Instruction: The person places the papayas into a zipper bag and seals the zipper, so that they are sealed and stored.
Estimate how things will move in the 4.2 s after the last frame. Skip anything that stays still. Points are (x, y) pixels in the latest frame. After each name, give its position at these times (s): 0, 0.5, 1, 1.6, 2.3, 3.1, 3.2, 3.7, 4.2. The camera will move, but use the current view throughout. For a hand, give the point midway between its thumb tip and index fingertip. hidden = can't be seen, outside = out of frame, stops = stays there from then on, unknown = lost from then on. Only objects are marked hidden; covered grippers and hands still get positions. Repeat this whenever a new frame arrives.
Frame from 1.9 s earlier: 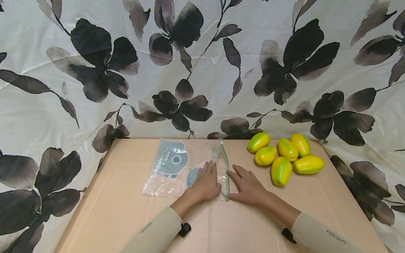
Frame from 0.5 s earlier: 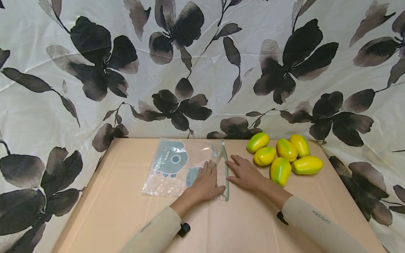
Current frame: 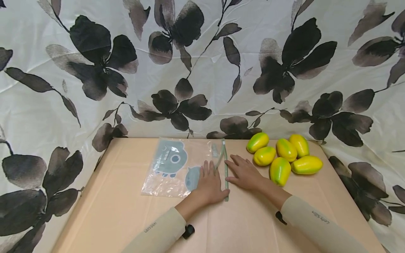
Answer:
left hand: (221, 179) (221, 178) (218, 176) (221, 179) (218, 176) (213, 173) stops

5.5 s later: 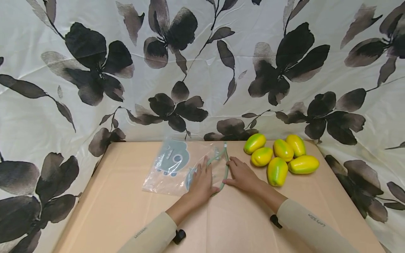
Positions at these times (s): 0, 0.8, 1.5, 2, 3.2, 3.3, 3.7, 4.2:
right hand: (223, 173) (223, 174) (226, 170) (249, 160) (273, 172) (273, 172) (277, 172) (272, 169)

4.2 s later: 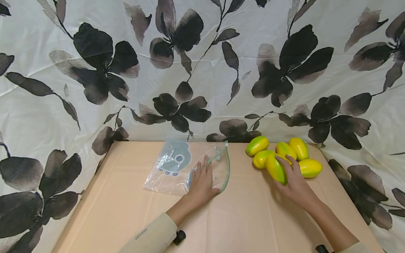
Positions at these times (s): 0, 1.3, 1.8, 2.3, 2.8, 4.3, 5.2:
yellow-green papaya: (277, 169) (234, 167) (227, 164) (221, 160) (213, 157) stops
right hand: (275, 171) (237, 169) (230, 165) (225, 163) (222, 160) (262, 160) (264, 160)

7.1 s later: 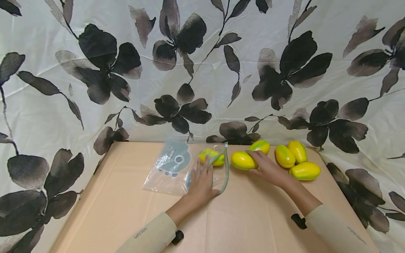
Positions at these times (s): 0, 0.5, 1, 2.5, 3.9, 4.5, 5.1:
yellow-green papaya: (244, 161) (237, 160) (231, 161) (214, 154) stops
right hand: (247, 161) (240, 161) (234, 163) (223, 160) (251, 148) (257, 149) (258, 152)

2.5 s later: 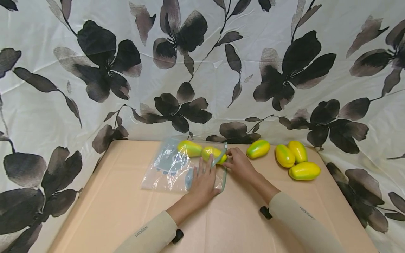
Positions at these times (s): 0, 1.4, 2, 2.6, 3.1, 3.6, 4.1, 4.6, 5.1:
yellow-green papaya: (258, 149) (255, 150) (255, 150) (256, 153) (251, 158) (243, 164) (236, 165) (230, 164) (225, 165)
right hand: (223, 160) (252, 148) (257, 150) (258, 153) (252, 157) (244, 164) (236, 165) (231, 164) (228, 164)

